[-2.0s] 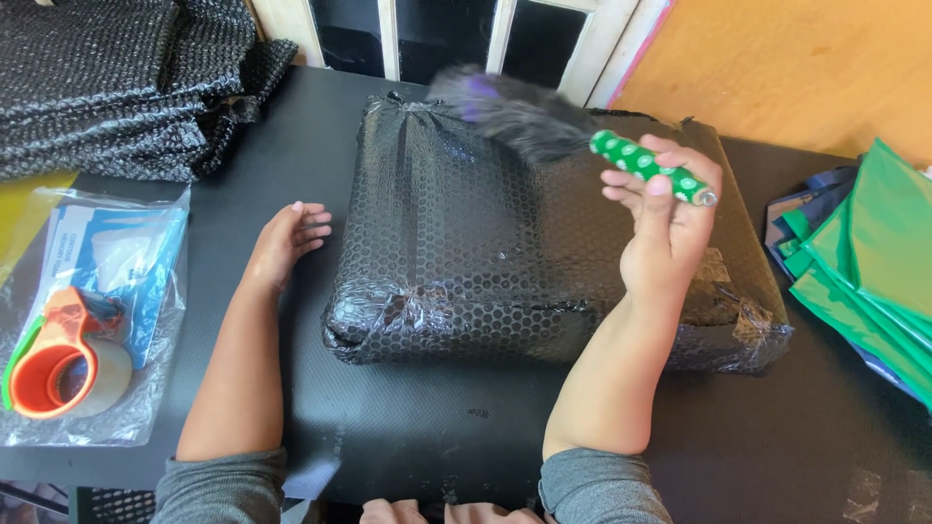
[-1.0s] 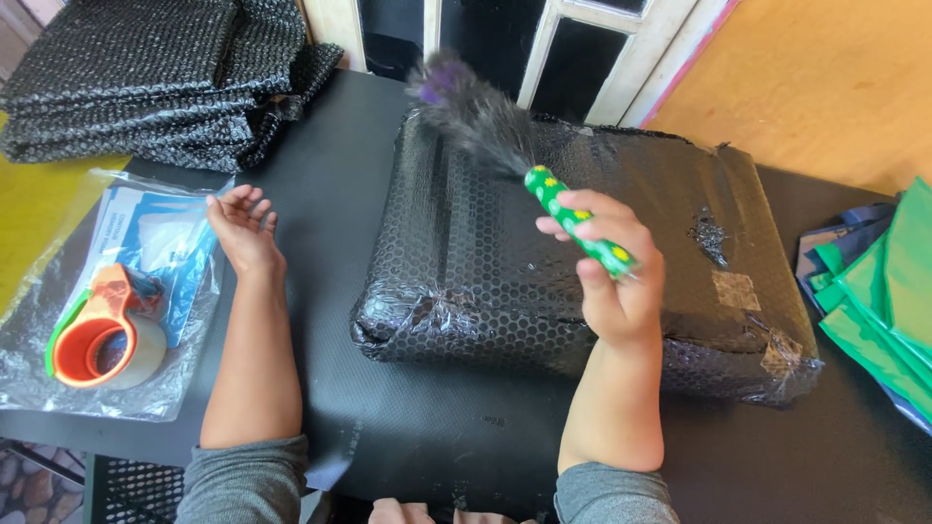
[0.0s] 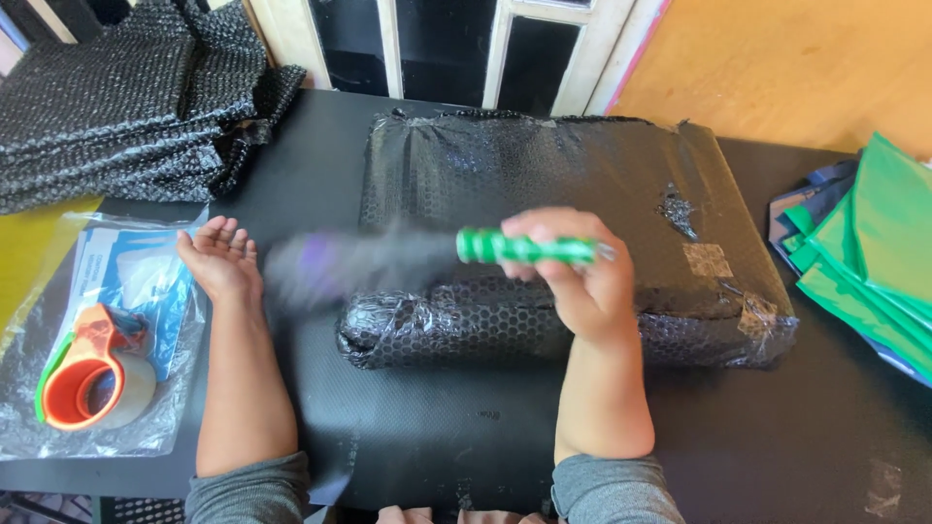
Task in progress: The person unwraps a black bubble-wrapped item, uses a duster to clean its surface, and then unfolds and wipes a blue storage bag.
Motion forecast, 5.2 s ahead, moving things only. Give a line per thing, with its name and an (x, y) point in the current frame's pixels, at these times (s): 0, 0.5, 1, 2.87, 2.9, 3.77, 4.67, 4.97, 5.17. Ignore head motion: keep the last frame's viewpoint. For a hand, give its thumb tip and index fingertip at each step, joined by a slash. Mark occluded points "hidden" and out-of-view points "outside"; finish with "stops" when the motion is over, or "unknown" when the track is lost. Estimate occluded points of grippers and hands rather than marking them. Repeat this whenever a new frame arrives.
feather duster with green handle: (422, 258) (856, 139) (912, 279) (536, 393) (541, 383) (685, 369) (808, 362) (847, 410) (859, 453)
left hand: (181, 233)/(223, 223) (340, 226)/(358, 228) (346, 229)/(371, 236) (327, 229)/(368, 216) (328, 229)/(369, 217) (332, 234)/(369, 231) (337, 242)/(368, 241) (339, 247)/(361, 247) (326, 275)/(348, 255)
right hand: (539, 259)/(530, 232) (839, 224)/(859, 206) outside/(927, 404) (710, 392)/(696, 385) (710, 398)/(697, 391) (798, 462)/(779, 446) (846, 506)/(828, 484) (864, 515)/(792, 440) (810, 425)/(788, 397)

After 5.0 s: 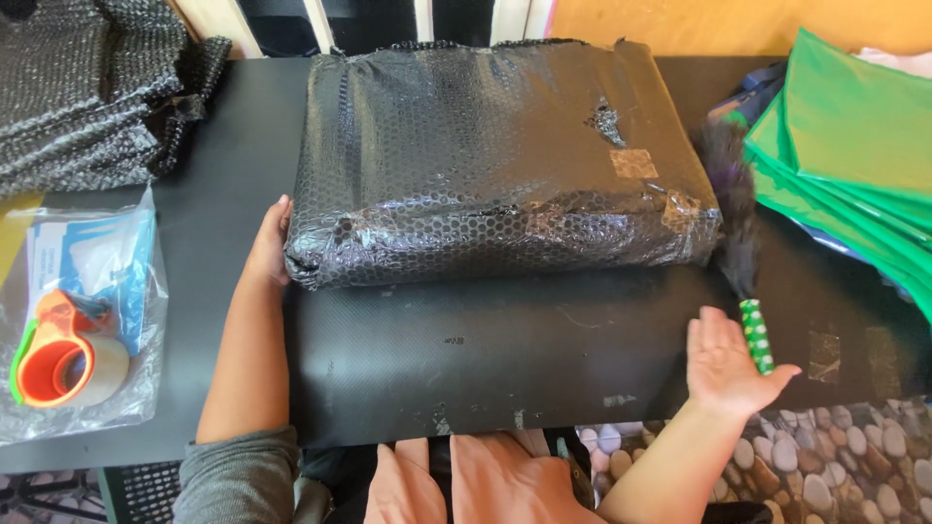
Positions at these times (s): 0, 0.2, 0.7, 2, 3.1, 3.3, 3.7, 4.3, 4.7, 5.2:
feather duster with green handle: (737, 247) (733, 270) (733, 270) (724, 229) (388, 183) (449, 77) (375, 166) (529, 131) (508, 209) (534, 112)
black bubble-wrapped package: (498, 163) (500, 165) (492, 174) (423, 180) (428, 175) (422, 178) (423, 178) (422, 180) (425, 173) (428, 170)
left hand: (286, 199)/(310, 198) (275, 224)/(299, 208) (175, 314)/(127, 228) (184, 284)/(209, 262) (179, 284)/(202, 272) stops
right hand: (796, 369)/(735, 319) (744, 298)/(726, 278) (842, 288)/(884, 230) (741, 323)/(756, 317) (520, 183)/(516, 175) (530, 144)/(524, 135) (512, 175)/(506, 170) (656, 175)/(650, 162) (655, 179)/(650, 181) (681, 159)/(681, 159)

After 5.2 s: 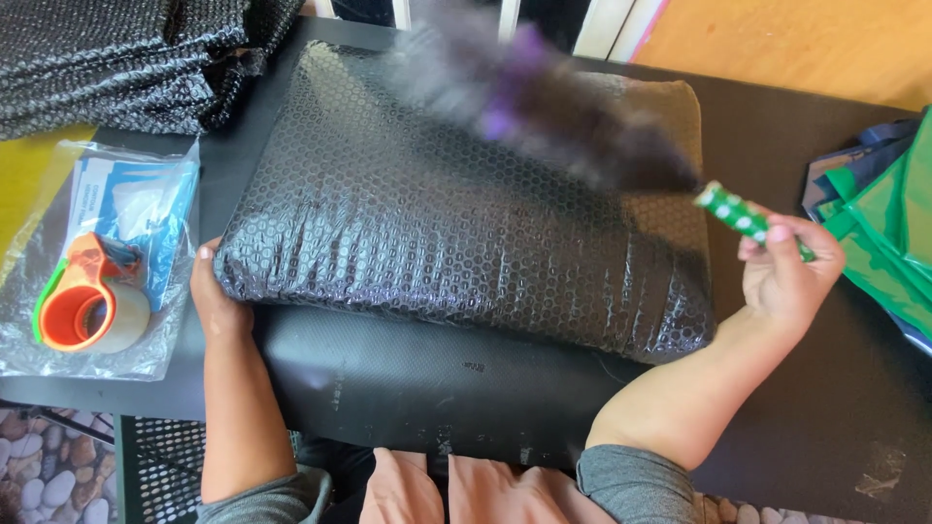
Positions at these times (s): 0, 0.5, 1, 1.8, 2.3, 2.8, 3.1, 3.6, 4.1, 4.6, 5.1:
feather duster with green handle: (612, 143) (701, 120) (754, 155) (750, 173) (815, 174) (833, 141) (454, 15) (498, 39) (601, 69) (532, 77) (302, 194)
left hand: (203, 252)/(229, 240) (202, 251)/(230, 240) (204, 248)/(228, 237) (204, 250)/(224, 238) (202, 250)/(226, 237) (254, 247)/(259, 238) (248, 245)/(270, 236) (246, 250)/(262, 237) (248, 243)/(255, 239) (222, 243)/(232, 238) (214, 250)/(194, 249)
right hand: (772, 227)/(772, 225) (820, 212)/(826, 208) (899, 276)/(863, 259) (909, 293)/(873, 284) (917, 307)/(884, 282) (842, 239)/(843, 228) (539, 86)/(553, 62) (542, 97)/(551, 75) (584, 98)/(590, 81) (543, 95)/(546, 86) (407, 203)/(406, 184)

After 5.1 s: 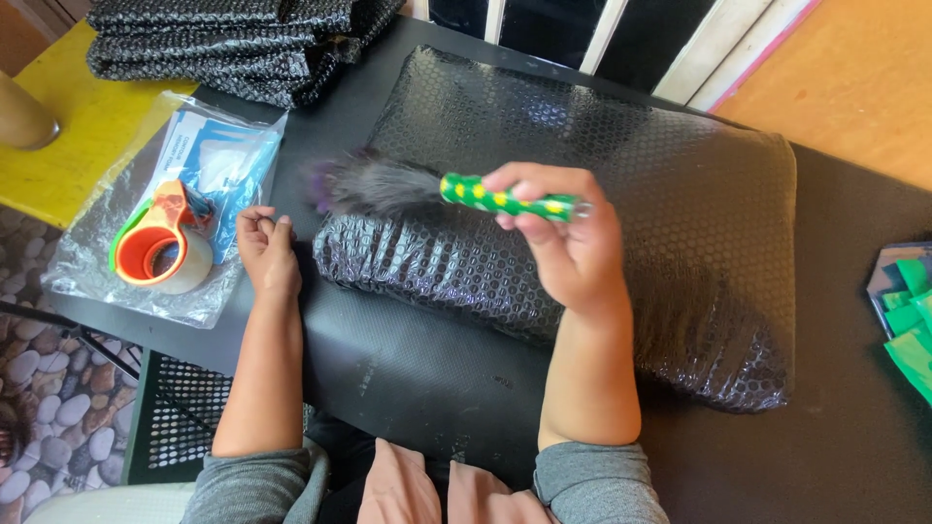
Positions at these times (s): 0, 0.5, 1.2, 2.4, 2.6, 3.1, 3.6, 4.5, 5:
feather duster with green handle: (425, 185) (400, 214) (426, 206) outside (913, 252) (920, 256) outside (727, 427) (754, 410)
right hand: (522, 213)/(522, 194) (494, 256)/(491, 230) (539, 246)/(539, 220) outside outside outside outside outside outside

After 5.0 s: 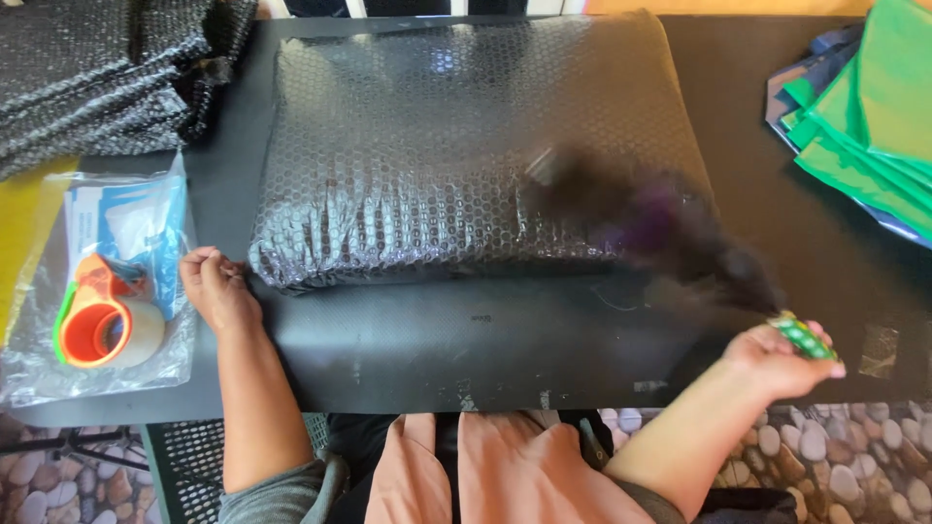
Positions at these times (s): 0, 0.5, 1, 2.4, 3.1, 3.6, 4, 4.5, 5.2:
feather duster with green handle: (699, 255) (557, 279) (739, 206) stops
blue storage bag with clear panel: hidden hidden hidden hidden outside outside outside (789, 177) (390, 176)
left hand: (217, 256)/(209, 255) (216, 256)/(208, 255) (217, 249)/(217, 234) (551, 299)/(568, 253) (525, 236)/(528, 226) (500, 273)/(501, 272) (497, 270)/(500, 268) (499, 271)/(499, 260) (395, 277)/(388, 272)
right hand: (842, 373)/(818, 335) (746, 288)/(718, 271) (779, 281)/(760, 264) (904, 482)/(929, 485) (928, 325)/outside outside outside (840, 154)/(840, 132) (469, 278)/(469, 220)

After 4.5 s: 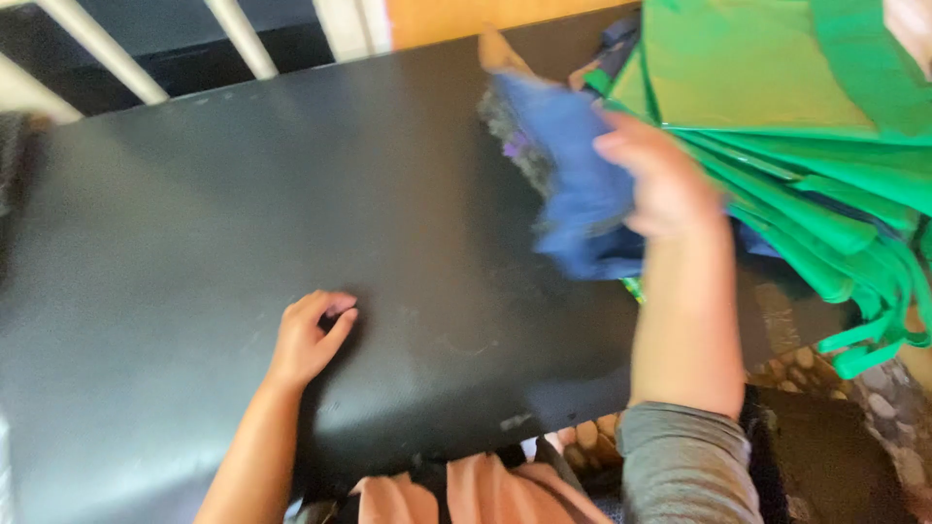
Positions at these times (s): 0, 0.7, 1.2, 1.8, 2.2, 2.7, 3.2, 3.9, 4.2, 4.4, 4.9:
blue storage bag with clear panel: (575, 175) (204, 255) (195, 262) (211, 328) (282, 277) (218, 242) (247, 244) (233, 279) (248, 305) (249, 310) (231, 295)
left hand: (359, 313)/(355, 303) (253, 345)/(248, 341) (258, 343)/(249, 321) (198, 370)/(174, 353) (101, 455)/(93, 412) (16, 383)/outside (237, 378)/(240, 368) (152, 480)/(152, 447) (234, 515)/(208, 485) (249, 496)/(218, 466) (151, 349)/(84, 333)
right hand: (612, 145)/(612, 123) (334, 325)/(324, 267) (318, 341)/(307, 325) (413, 311)/(403, 295) (556, 309)/(549, 282) (498, 243)/(502, 228) (508, 264)/(513, 239) (532, 250)/(537, 232) (519, 252)/(513, 242) (523, 251)/(513, 242) (516, 257)/(508, 249)

